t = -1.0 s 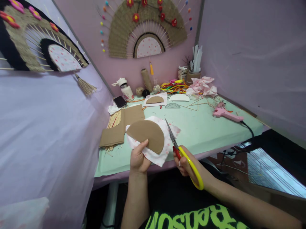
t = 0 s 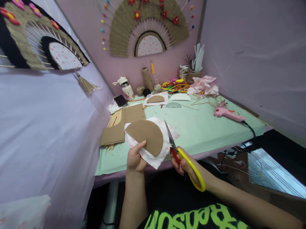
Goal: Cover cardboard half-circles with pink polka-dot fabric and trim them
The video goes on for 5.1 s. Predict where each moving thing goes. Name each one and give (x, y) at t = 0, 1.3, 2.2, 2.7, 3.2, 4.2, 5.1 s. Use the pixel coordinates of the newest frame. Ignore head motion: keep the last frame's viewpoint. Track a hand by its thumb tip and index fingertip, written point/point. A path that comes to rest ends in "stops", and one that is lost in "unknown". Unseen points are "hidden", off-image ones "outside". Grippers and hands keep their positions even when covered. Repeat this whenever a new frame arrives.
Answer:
cardboard half-circle with pink polka-dot fabric: (147, 138) (147, 139) (146, 139) (144, 112) (138, 110) stops
scissors with yellow and red handles: (178, 153) (178, 154) (178, 153) (170, 122) (162, 117) (159, 119) (159, 118)
left hand: (146, 140)/(144, 128) (145, 140)/(144, 128) (144, 141)/(143, 129) (143, 113)/(145, 106) (138, 111)/(139, 105) (135, 112)/(137, 107) (134, 112)/(137, 106)
right hand: (183, 160)/(173, 160) (183, 163)/(174, 160) (183, 161)/(177, 163) (168, 126)/(171, 130) (161, 118)/(161, 122) (159, 121)/(158, 125) (157, 121)/(158, 124)

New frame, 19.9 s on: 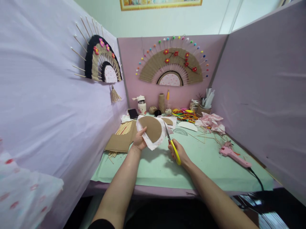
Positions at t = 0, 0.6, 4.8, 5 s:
cardboard half-circle with pink polka-dot fabric: (151, 130) (150, 130) (170, 133) (168, 131)
left hand: (147, 128)/(151, 123) (147, 127)/(150, 123) (135, 113)/(139, 114) (162, 135)/(166, 144)
right hand: (167, 144)/(171, 147) (167, 144)/(172, 148) (173, 139)/(174, 146) (172, 135)/(171, 144)

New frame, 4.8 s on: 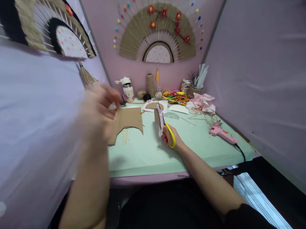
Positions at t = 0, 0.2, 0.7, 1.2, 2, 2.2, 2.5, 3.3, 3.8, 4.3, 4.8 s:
cardboard half-circle with pink polka-dot fabric: (159, 120) (157, 118) (141, 116) (135, 116) (136, 118) stops
scissors with yellow and red handles: (165, 126) (164, 125) (158, 126) stops
left hand: (112, 99)/(119, 100) (151, 122)/(156, 132) (143, 111)/(144, 110) (133, 113)/(137, 110) stops
right hand: (162, 126)/(164, 133) (161, 122)/(161, 131) (156, 123)/(155, 131) (156, 125)/(153, 134) (157, 126)/(154, 135) (157, 127)/(154, 135) (156, 127)/(156, 135) (154, 128)/(155, 135) stops

